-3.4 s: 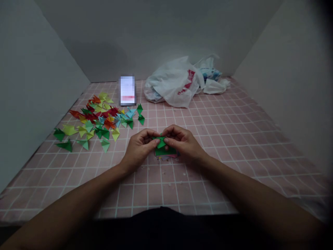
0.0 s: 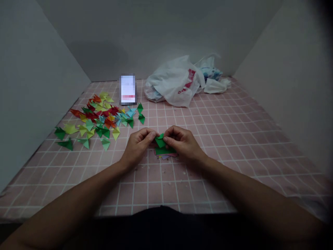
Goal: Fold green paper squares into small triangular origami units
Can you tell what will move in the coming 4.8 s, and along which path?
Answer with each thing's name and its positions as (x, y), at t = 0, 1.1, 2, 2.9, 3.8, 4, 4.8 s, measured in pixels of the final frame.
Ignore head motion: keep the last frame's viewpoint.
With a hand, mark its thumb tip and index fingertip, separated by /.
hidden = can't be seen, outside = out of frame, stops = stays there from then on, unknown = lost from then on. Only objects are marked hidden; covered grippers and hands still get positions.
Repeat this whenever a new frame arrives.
left hand: (158, 133)/(158, 137) (162, 138)/(159, 139) (160, 140)/(158, 138) (158, 139)/(158, 137) (161, 138)/(160, 139) stops

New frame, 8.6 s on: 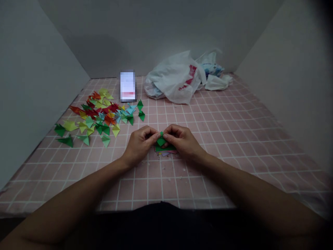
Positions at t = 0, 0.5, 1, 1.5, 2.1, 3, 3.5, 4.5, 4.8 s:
left hand: (161, 134)/(160, 139) (163, 135)/(158, 138) (163, 134)/(158, 135) (161, 133)/(158, 138) (160, 131)/(158, 135) (163, 138)/(159, 134) (162, 137)/(157, 131) (162, 137)/(158, 133) (162, 137)/(158, 134)
right hand: (161, 136)/(165, 138) (161, 135)/(166, 138) (162, 132)/(167, 136) (163, 133)/(167, 136) (161, 135)/(167, 141) (161, 136)/(166, 136) (163, 136)/(165, 130) (163, 137)/(164, 132) (163, 138)/(164, 134)

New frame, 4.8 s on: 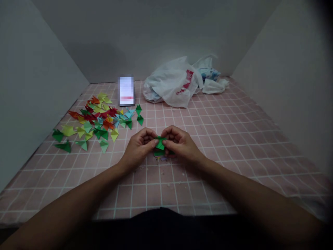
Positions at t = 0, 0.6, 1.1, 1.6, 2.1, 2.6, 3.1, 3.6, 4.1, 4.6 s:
right hand: (161, 143)/(163, 138) (163, 142)/(164, 140) (163, 141)/(164, 140) (162, 135)/(165, 142) (159, 141)/(164, 144) (162, 136)/(168, 142) (159, 140)/(163, 143) stops

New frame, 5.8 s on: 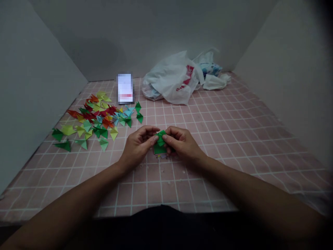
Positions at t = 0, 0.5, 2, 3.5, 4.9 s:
left hand: (160, 137)/(158, 131) (158, 137)/(157, 132) (158, 135)/(155, 142) (157, 136)/(154, 143) (159, 140)/(154, 146)

